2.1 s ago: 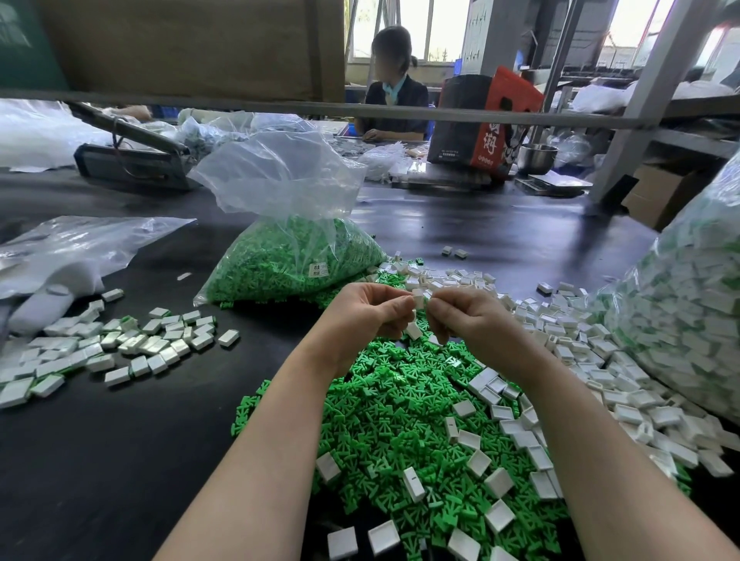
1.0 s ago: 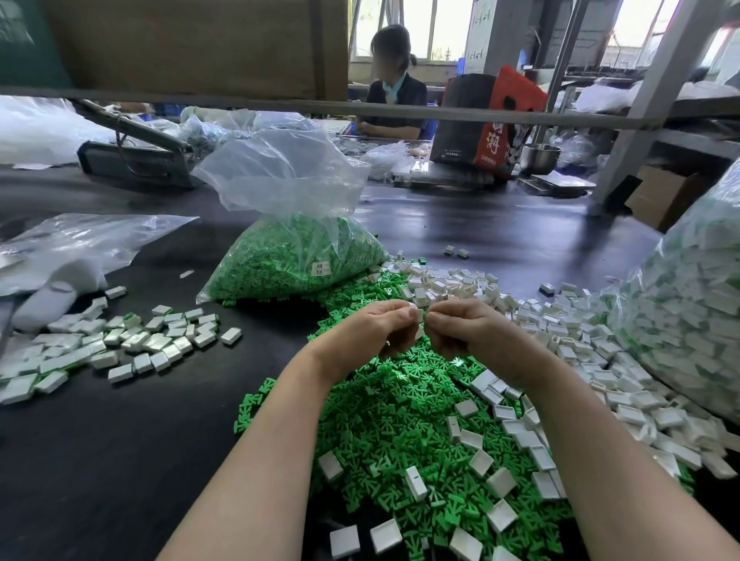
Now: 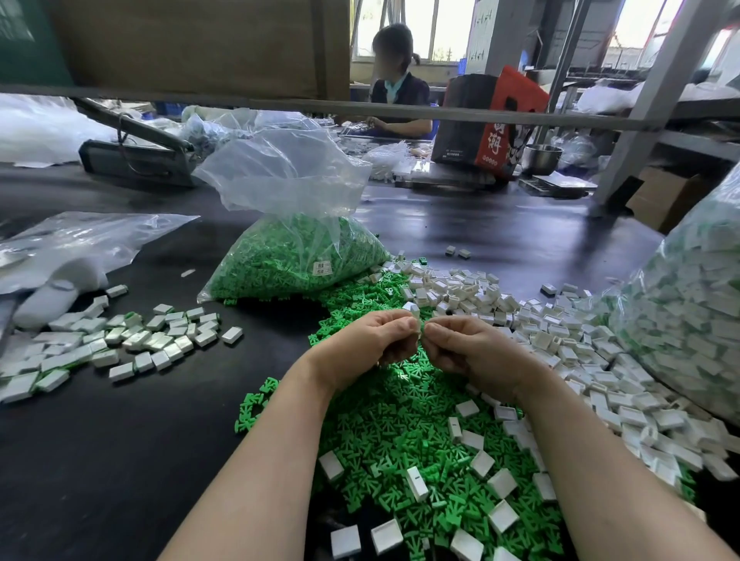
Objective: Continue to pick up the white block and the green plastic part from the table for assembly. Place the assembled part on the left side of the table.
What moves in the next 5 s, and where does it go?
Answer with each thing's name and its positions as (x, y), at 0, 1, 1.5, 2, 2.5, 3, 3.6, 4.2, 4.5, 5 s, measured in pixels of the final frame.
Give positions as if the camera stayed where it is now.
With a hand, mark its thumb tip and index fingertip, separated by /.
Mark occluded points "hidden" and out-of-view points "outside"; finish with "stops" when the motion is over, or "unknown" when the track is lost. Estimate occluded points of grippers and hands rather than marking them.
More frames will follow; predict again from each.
small white block: (419, 329) (417, 332) (417, 335) (420, 320) (416, 329) (413, 320) (397, 313) (395, 313) (397, 309) (411, 297)
left hand: (417, 321)/(419, 341) (417, 326)/(423, 342) (419, 329)/(415, 349) (418, 316)/(423, 335) (414, 325)/(414, 349) (409, 318)/(408, 340) (395, 312)/(398, 312) (396, 308)/(394, 309) (399, 307)/(398, 309) (404, 300)/(409, 300)
right hand: (421, 326)/(430, 353) (417, 332)/(429, 355) (416, 339)/(425, 359) (421, 319)/(429, 344) (415, 333)/(424, 354) (417, 324)/(421, 348) (412, 442)/(380, 428) (400, 368)/(396, 361) (409, 354)/(403, 358) (421, 296)/(420, 286)

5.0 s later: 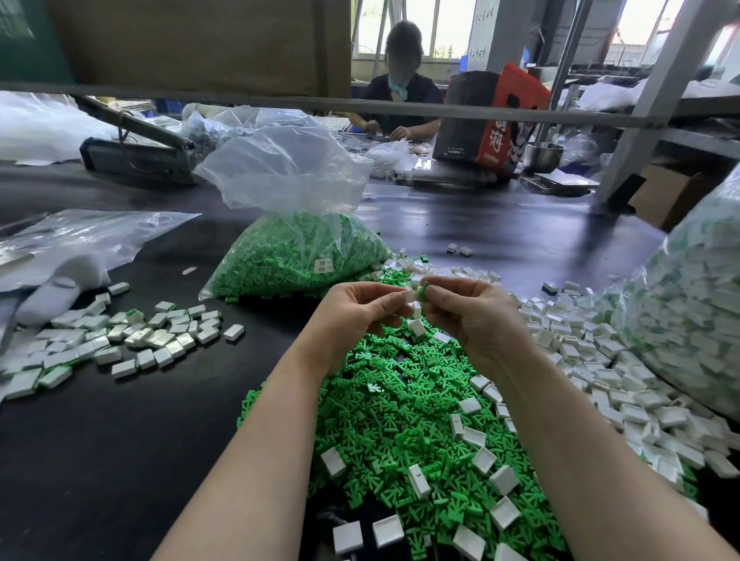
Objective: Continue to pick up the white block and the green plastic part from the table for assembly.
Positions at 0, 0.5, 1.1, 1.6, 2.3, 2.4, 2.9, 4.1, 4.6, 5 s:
small white block: (413, 294) (413, 292) (411, 296) (402, 300) (410, 315) stops
green plastic clip: (422, 291) (422, 287) (414, 292) (408, 300) (414, 315) (414, 318) hidden hidden hidden hidden
left hand: (405, 297)/(411, 298) (410, 294)/(413, 300) (406, 292)/(410, 299) (397, 297)/(400, 302) (407, 311)/(409, 329) (407, 315)/(411, 330) (411, 321)/(415, 338) (412, 321)/(405, 339) stops
right hand: (423, 294)/(422, 283) (420, 289)/(423, 286) (416, 292)/(422, 293) (410, 296)/(412, 312) (414, 315)/(418, 335) (412, 320)/(417, 339) (412, 325)/(420, 343) (411, 329)/(419, 347) (413, 331)/(418, 350) (415, 322)/(418, 341)

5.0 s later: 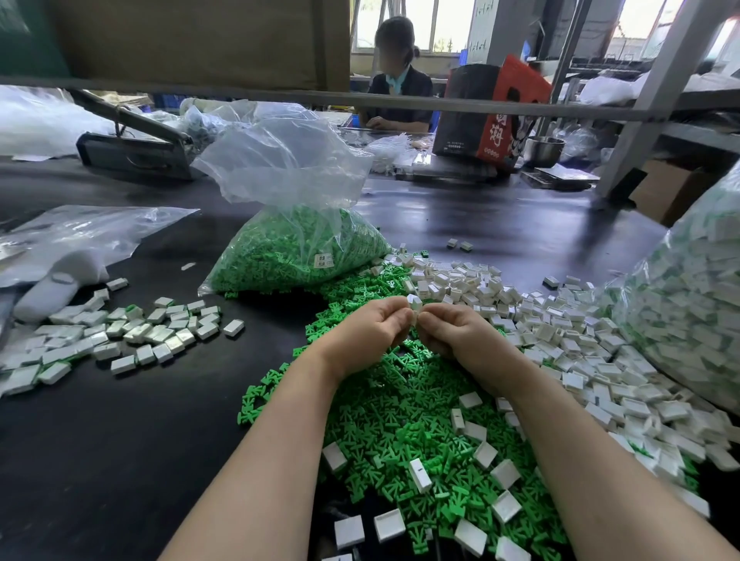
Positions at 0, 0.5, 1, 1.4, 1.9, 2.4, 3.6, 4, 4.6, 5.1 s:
small white block: (414, 313) (409, 304) (410, 305) (410, 311) (412, 322) (409, 314) (427, 305) (427, 301) hidden hidden
green plastic clip: hidden (418, 304) (416, 305) (413, 311) (415, 321) hidden (429, 301) (431, 298) hidden hidden
left hand: (413, 312)/(410, 330) (405, 298)/(405, 322) (406, 301)/(404, 326) (407, 307)/(404, 329) (410, 320)/(407, 339) (407, 311)/(409, 332) (426, 306)/(433, 303) (428, 306)/(432, 302) (424, 301)/(419, 310) (434, 304)/(424, 312)
right hand: (416, 317)/(419, 336) (419, 304)/(422, 321) (417, 303)/(416, 323) (413, 311)/(415, 332) (409, 324)/(416, 344) (411, 318)/(412, 336) (430, 284)/(411, 316) (435, 282)/(415, 321) (416, 294)/(403, 323) (416, 295)/(404, 320)

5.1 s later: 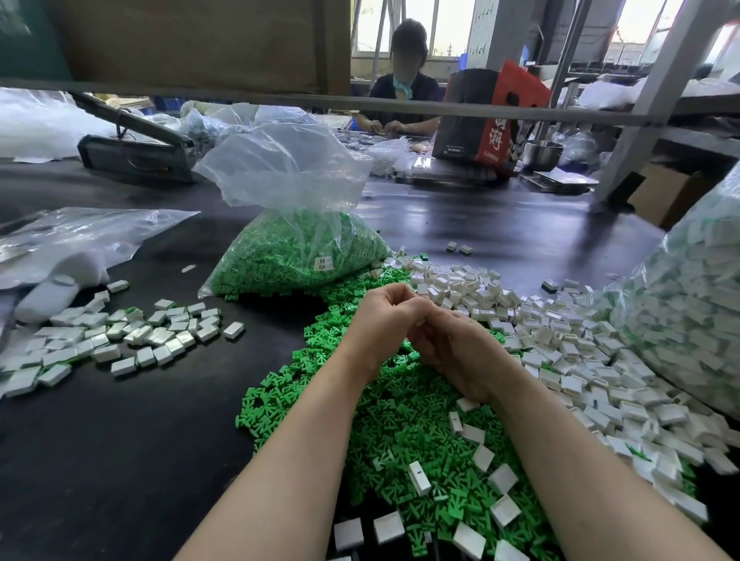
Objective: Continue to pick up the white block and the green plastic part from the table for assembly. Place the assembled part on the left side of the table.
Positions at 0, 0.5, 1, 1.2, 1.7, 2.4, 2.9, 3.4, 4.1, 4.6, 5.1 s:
small white block: hidden hidden hidden hidden hidden hidden (393, 288) (396, 273) (412, 272) (420, 268) (426, 276)
green plastic clip: hidden hidden hidden hidden hidden hidden (408, 337) (429, 283) (425, 274) (439, 270) (433, 270)
left hand: (433, 307)/(423, 315) (376, 282)/(371, 288) (216, 323)/(208, 315) (262, 303)/(258, 294) (406, 313)/(408, 315) (398, 303)/(400, 316) (400, 300)/(390, 289) (404, 280)/(402, 267) (416, 276)/(410, 270) (419, 275)/(416, 272) (433, 280)/(428, 278)
right hand: (415, 298)/(403, 323) (421, 291)/(413, 328) (445, 302)/(444, 309) (439, 313)/(430, 307) (416, 320)/(414, 313) (407, 325)/(412, 316) (405, 332)/(405, 328) (438, 280)/(432, 272) (428, 280)/(425, 265) (442, 268)/(445, 260) (438, 270)/(439, 266)

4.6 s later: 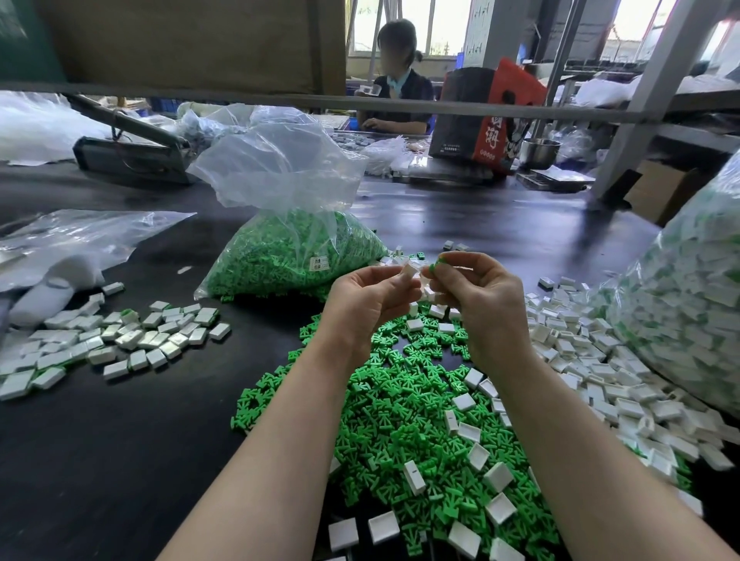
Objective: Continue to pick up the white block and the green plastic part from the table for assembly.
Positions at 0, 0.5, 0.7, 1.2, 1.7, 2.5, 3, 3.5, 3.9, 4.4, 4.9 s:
small white block: (414, 267) (420, 275) (418, 278) (417, 285) (415, 298) (415, 312) (414, 315) (415, 317) (412, 307) (422, 284) (425, 284)
green plastic clip: (434, 268) (427, 269) (424, 272) (421, 282) (418, 298) hidden hidden (418, 314) (414, 306) (426, 284) (431, 285)
left hand: (413, 274)/(411, 271) (427, 279)/(422, 277) (421, 282)/(416, 281) (415, 286)/(413, 286) (409, 299)/(410, 319) (410, 309)/(408, 332) (409, 315)/(409, 333) (411, 318)/(411, 336) (407, 308)/(417, 310) (419, 287)/(423, 273) (424, 287)/(430, 272)
right hand: (436, 267)/(439, 259) (432, 268)/(433, 265) (424, 277)/(428, 274) (426, 279)/(422, 293) (420, 297)/(424, 318) (415, 312)/(424, 334) (411, 319)/(415, 337) (411, 321)/(415, 339) (409, 311)/(414, 332) (430, 275)/(401, 301) (435, 278)/(402, 280)

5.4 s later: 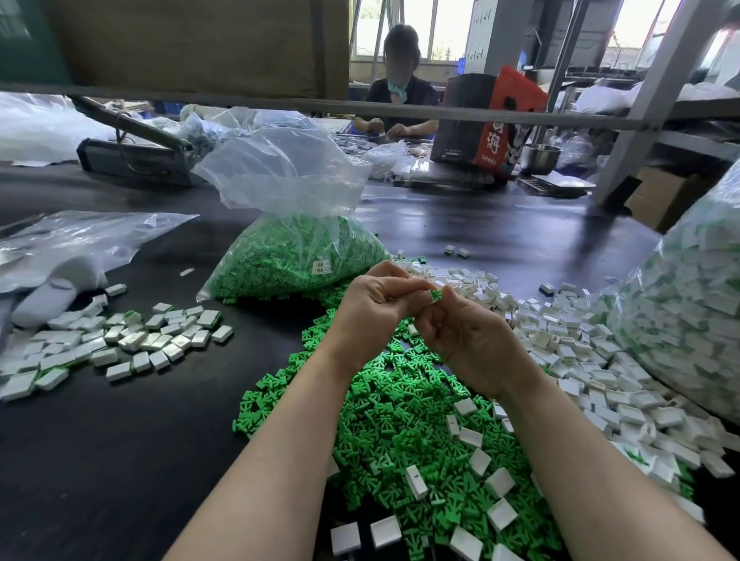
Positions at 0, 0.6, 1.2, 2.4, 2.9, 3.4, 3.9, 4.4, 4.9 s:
small white block: (431, 293) (420, 281) (420, 281) (412, 321) (415, 329) (414, 332) (412, 326) (416, 290) (424, 285)
green plastic clip: (436, 294) (430, 280) (425, 277) hidden hidden hidden hidden (420, 288) (430, 285)
left hand: (428, 296)/(436, 285) (413, 286)/(420, 274) (415, 283)/(415, 279) (410, 315)/(409, 335) (414, 326)/(416, 342) (415, 330)/(415, 345) (410, 322)/(411, 340) (415, 296)/(416, 286) (424, 291)/(424, 277)
right hand: (440, 288)/(412, 293) (438, 284)/(437, 283) (430, 279)/(431, 275) (412, 323)/(412, 342) (410, 332)/(410, 347) (409, 337)/(411, 354) (410, 326)/(413, 347) (431, 280)/(417, 318) (437, 272)/(414, 299)

